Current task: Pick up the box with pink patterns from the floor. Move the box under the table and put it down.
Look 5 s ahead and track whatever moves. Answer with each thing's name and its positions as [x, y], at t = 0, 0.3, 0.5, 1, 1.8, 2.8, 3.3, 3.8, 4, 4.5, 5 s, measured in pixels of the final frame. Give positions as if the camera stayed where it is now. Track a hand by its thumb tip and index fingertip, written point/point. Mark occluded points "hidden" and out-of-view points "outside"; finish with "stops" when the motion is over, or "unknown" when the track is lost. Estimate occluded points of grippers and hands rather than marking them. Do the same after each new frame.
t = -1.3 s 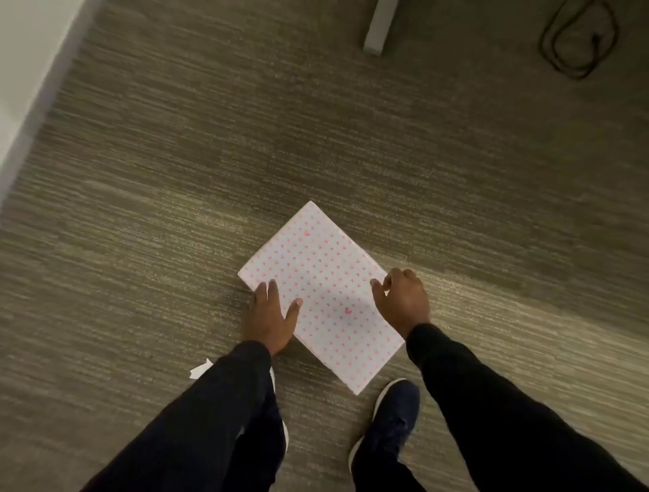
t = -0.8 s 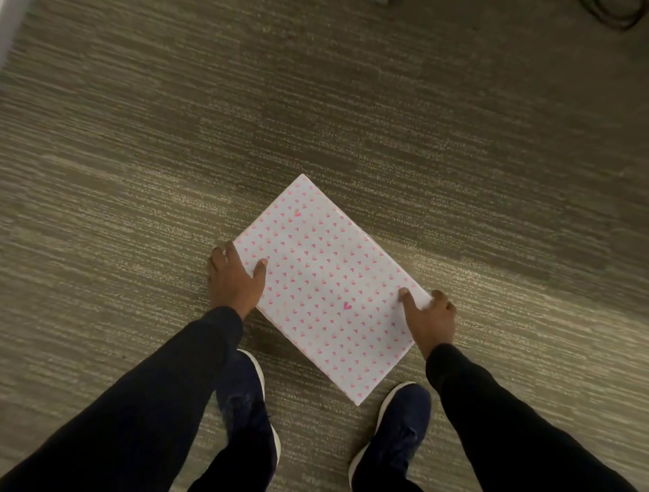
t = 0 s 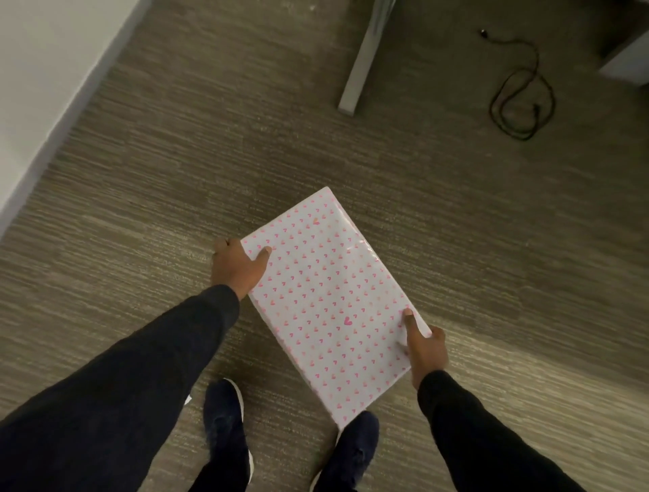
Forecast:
white box with pink heart pattern: [333, 302] [371, 247] [380, 206] [404, 142] [446, 83] [446, 75] [445, 72] [445, 69] [447, 66] [442, 63] [420, 52]
left hand: [270, 245]/[246, 247] [292, 179]/[264, 187] [301, 145]/[268, 151] [350, 102]/[324, 108] [404, 59]/[383, 55] [436, 96]/[421, 62] [460, 116]/[443, 81] [461, 122]/[463, 93] [450, 120]/[458, 92] [421, 105]/[433, 81] [392, 88]/[401, 63]
right hand: [412, 308]/[423, 325] [464, 248]/[472, 273] [467, 199]/[481, 227] [469, 125]/[482, 145] [506, 66]/[504, 84] [481, 85]/[504, 82] [482, 89]/[504, 81] [478, 91]/[500, 79] [473, 93]/[498, 79] [458, 91]/[474, 85] [430, 77]/[452, 70]

